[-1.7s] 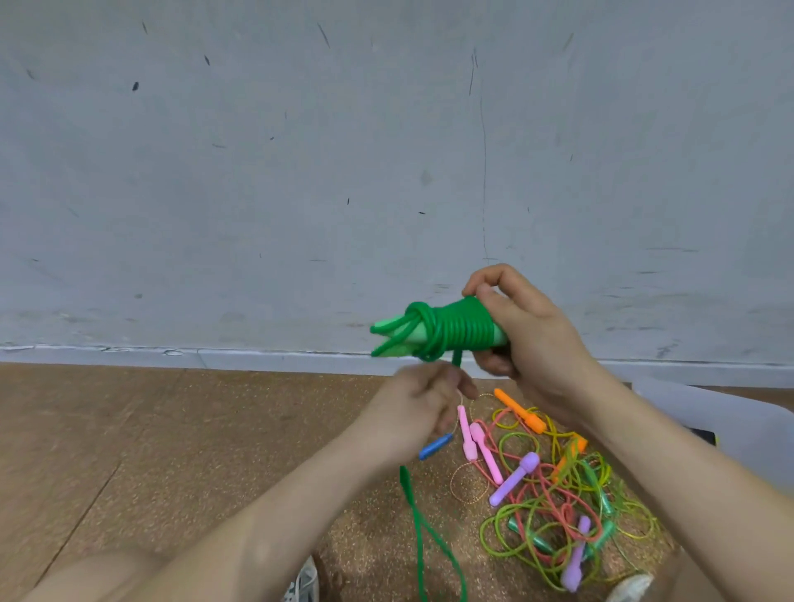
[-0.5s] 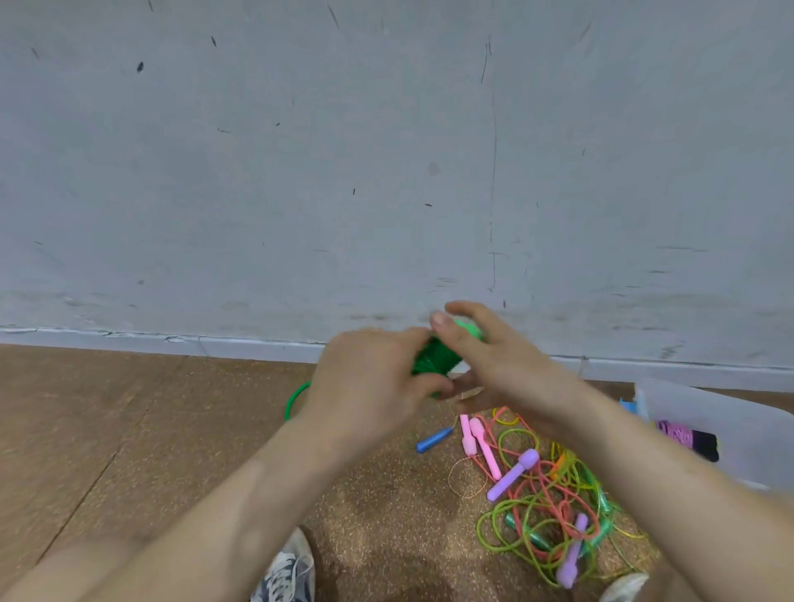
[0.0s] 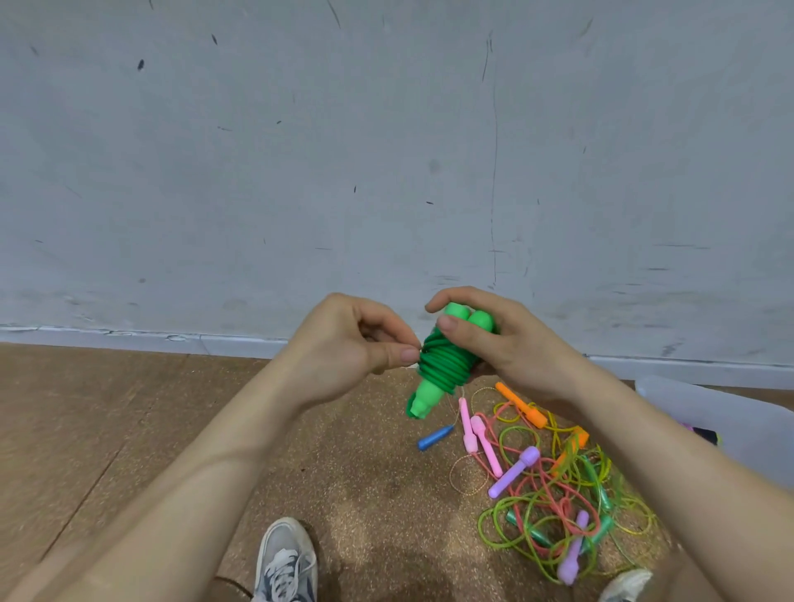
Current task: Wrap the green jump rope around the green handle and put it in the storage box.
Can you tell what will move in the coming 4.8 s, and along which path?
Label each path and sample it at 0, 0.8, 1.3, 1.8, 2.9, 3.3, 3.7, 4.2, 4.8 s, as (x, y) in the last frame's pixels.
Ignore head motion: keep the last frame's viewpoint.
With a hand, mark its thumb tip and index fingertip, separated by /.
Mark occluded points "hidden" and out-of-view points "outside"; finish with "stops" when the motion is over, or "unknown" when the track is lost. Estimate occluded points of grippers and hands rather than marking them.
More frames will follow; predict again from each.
green jump rope with green handles: (447, 359) (444, 394) (455, 380) (453, 381) (478, 409) (475, 402) (472, 366) (478, 362) (653, 342)
left hand: (417, 355)/(419, 348) (439, 391)/(430, 377) (424, 362)/(425, 338) (420, 403)/(404, 389) (452, 401)/(453, 379) (447, 385)/(439, 369) (431, 336)/(438, 305) (396, 308)/(408, 310) (565, 260)/(564, 257)
right hand: (440, 321)/(425, 315) (417, 418)/(404, 397) (432, 404)/(437, 393) (433, 398)/(436, 387) (441, 389)/(453, 412) (442, 374)/(447, 408) (451, 336)/(439, 361) (462, 340)/(432, 343) (571, 358)/(594, 318)

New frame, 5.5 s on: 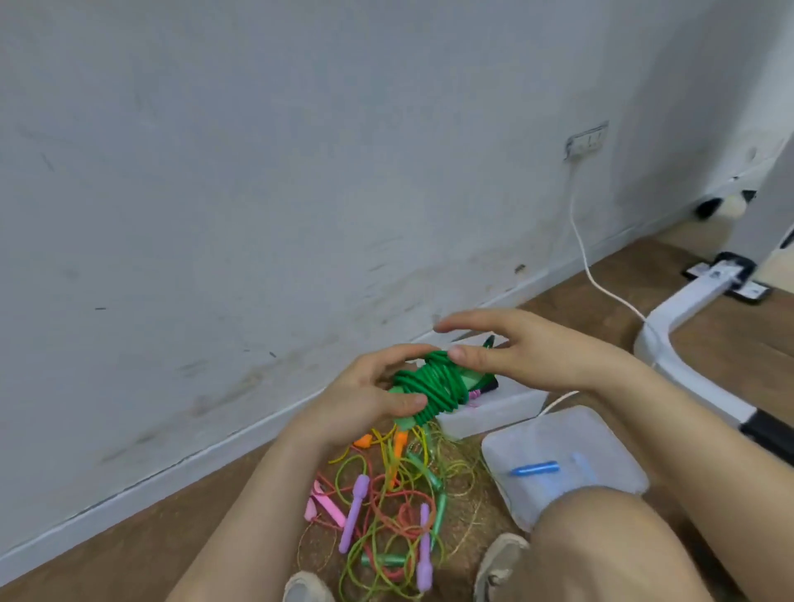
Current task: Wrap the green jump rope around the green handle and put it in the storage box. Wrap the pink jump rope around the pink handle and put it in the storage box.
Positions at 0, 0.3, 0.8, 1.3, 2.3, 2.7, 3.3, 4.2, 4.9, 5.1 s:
green jump rope with green handles: (434, 385) (441, 366) (468, 396) (468, 399) (457, 408) stops
pink jump rope with pink handles: hidden hidden hidden hidden (371, 510) (204, 474) (67, 570) (95, 493) (110, 447) (97, 526)
yellow-green jump rope with purple handles: (382, 534) (382, 534) (382, 534) (382, 534) (370, 511) (180, 417) outside outside outside outside
left hand: (425, 403)/(438, 354) (435, 380)/(447, 351) (454, 399)/(468, 381) (450, 408)/(452, 410) (342, 450)/(353, 446) (131, 406)/(140, 342) outside outside/(2, 465) (108, 501)/(123, 485) (58, 490)/(77, 479)
right hand: (448, 354)/(431, 320) (465, 362)/(465, 369) (480, 392)/(477, 392) (477, 404)/(481, 397) (390, 468)/(384, 462) (184, 370)/(185, 371) (195, 475)/(177, 390) (67, 326)/(57, 374) (81, 290)/(63, 322) (28, 326)/(29, 367)

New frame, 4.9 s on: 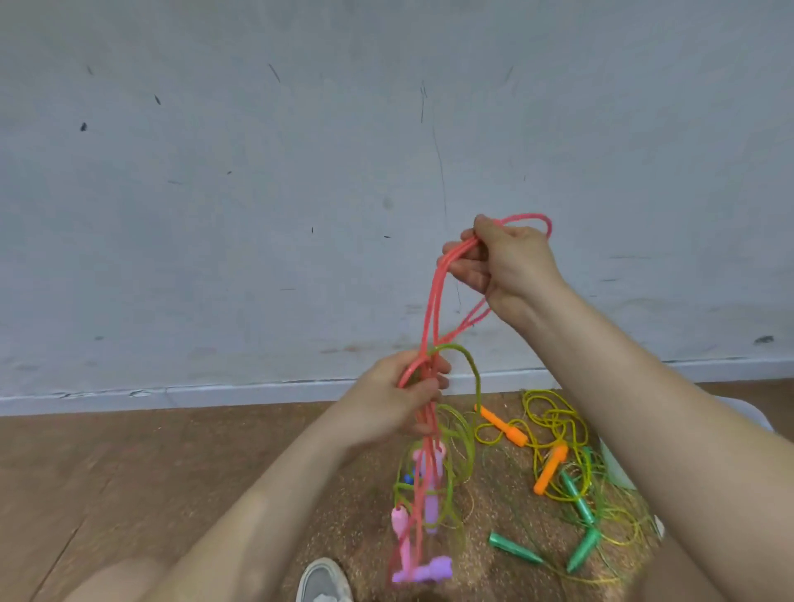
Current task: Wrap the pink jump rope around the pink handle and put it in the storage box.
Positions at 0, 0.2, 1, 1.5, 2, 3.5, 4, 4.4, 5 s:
pink jump rope with pink handles: (431, 341) (416, 394) (407, 358) (431, 373) (450, 369) (457, 446) (408, 416) (383, 411) (454, 388)
yellow-green jump rope with purple handles: (440, 478) (441, 480) (435, 467) (408, 508) (398, 535) stops
left hand: (440, 380)/(451, 373) (420, 356)/(434, 354) (335, 318)/(359, 314) (399, 364)/(395, 388) (458, 343)/(458, 338) (470, 403)/(472, 395) (371, 296)/(380, 312) (334, 299)/(344, 312) (407, 304)/(426, 325)
right hand: (475, 217)/(463, 237) (446, 232)/(429, 262) (461, 265)/(454, 290) (477, 238)/(476, 273) (476, 231)/(473, 257) (460, 278)/(471, 292) (424, 317)/(399, 358) (352, 418)/(360, 402) (414, 389)/(392, 388)

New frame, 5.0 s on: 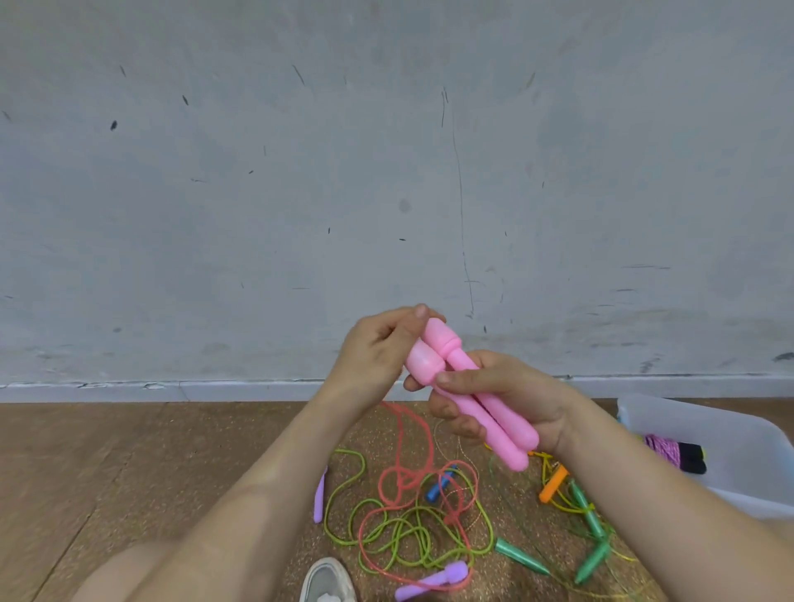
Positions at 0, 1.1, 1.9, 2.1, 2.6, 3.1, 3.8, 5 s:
pink jump rope with pink handles: (469, 391) (469, 334) (453, 469) (434, 477) (479, 337) (490, 329) (458, 450) (477, 317)
left hand: (424, 306)/(442, 327) (437, 329)/(449, 350) (452, 474)/(461, 456) (453, 475)/(448, 453) (458, 375)/(455, 364) (467, 373)/(459, 353) (472, 418)/(477, 413) (464, 350)/(470, 352)
right hand: (430, 391)/(406, 389) (439, 346)/(452, 356) (485, 461)/(469, 470) (465, 476)/(467, 469) (476, 375)/(498, 384) (483, 354)/(504, 363) (473, 483)/(489, 473) (509, 280)/(508, 322)

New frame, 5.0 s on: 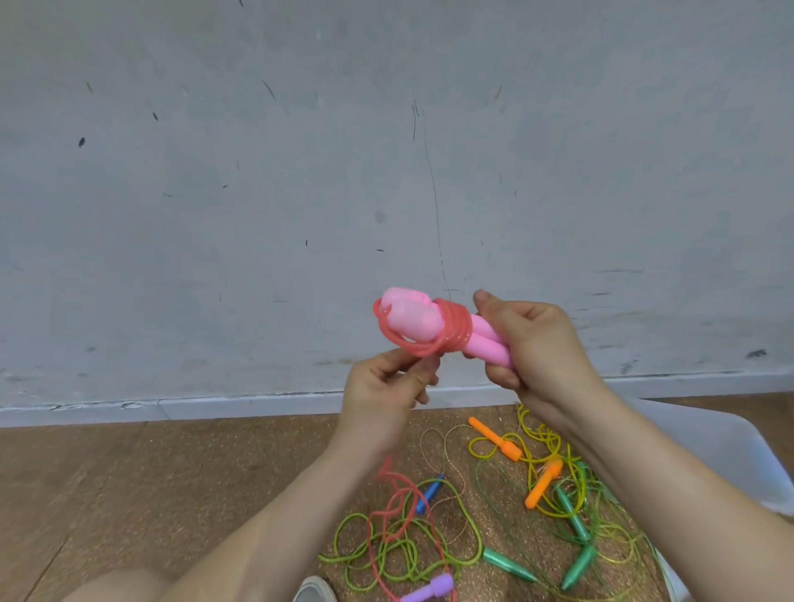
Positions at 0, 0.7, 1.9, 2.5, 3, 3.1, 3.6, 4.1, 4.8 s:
pink jump rope with pink handles: (447, 328) (441, 374) (429, 369) (441, 347) (418, 424) (416, 421) (422, 439) (429, 432) (435, 325)
left hand: (435, 361)/(441, 363) (432, 390)/(418, 389) (386, 352)/(395, 358) (466, 373)/(492, 398) (446, 400)/(429, 402) (438, 389)/(427, 392) (421, 399)/(412, 398) (442, 376)/(439, 385) (467, 368)/(459, 347)
right hand: (476, 291)/(476, 332) (441, 331)/(464, 350) (458, 293)/(460, 336) (480, 282)/(496, 324) (415, 330)/(449, 356) (409, 336)/(448, 362) (402, 339)/(436, 379) (417, 314)/(434, 366) (495, 271)/(483, 317)

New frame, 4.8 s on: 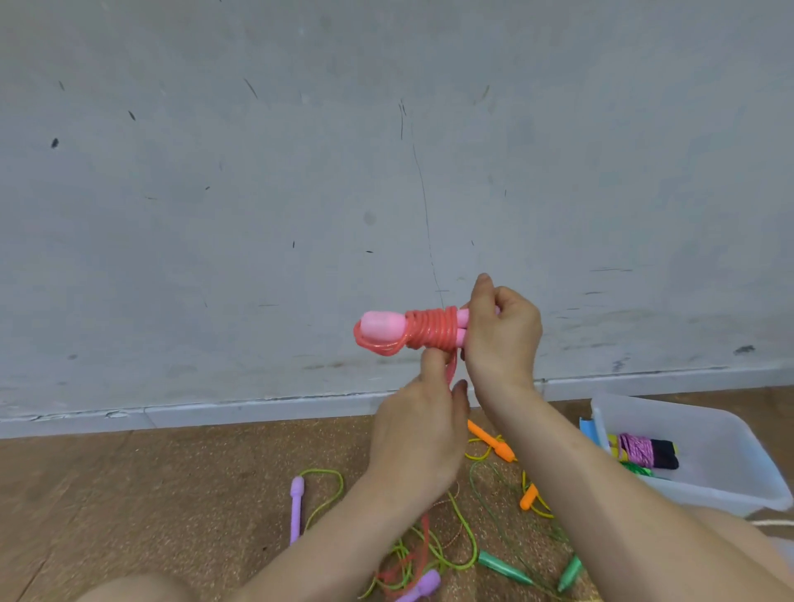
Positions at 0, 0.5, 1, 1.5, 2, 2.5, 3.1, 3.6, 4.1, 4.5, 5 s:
pink jump rope with pink handles: (424, 329) (390, 323) (392, 312) (414, 353) (417, 420) (431, 419) (392, 350) (401, 364) (387, 334) (414, 368) (407, 422)
left hand: (458, 373)/(450, 352) (411, 345)/(400, 365) (409, 351)/(393, 355) (415, 371)/(397, 375) (419, 385)/(424, 394) (415, 364)/(413, 368) (414, 362)/(420, 354) (432, 378)/(429, 399) (393, 399)/(394, 366) (423, 375)/(409, 382) (401, 372)/(414, 374)
right hand: (486, 273)/(474, 320) (419, 299)/(434, 321) (425, 322)/(429, 314) (425, 342)/(420, 334) (413, 352)/(415, 355) (410, 323)/(433, 357) (421, 290)/(432, 324) (407, 328)/(427, 343) (414, 339)/(423, 340) (420, 350)/(414, 354) (420, 367)/(397, 354)

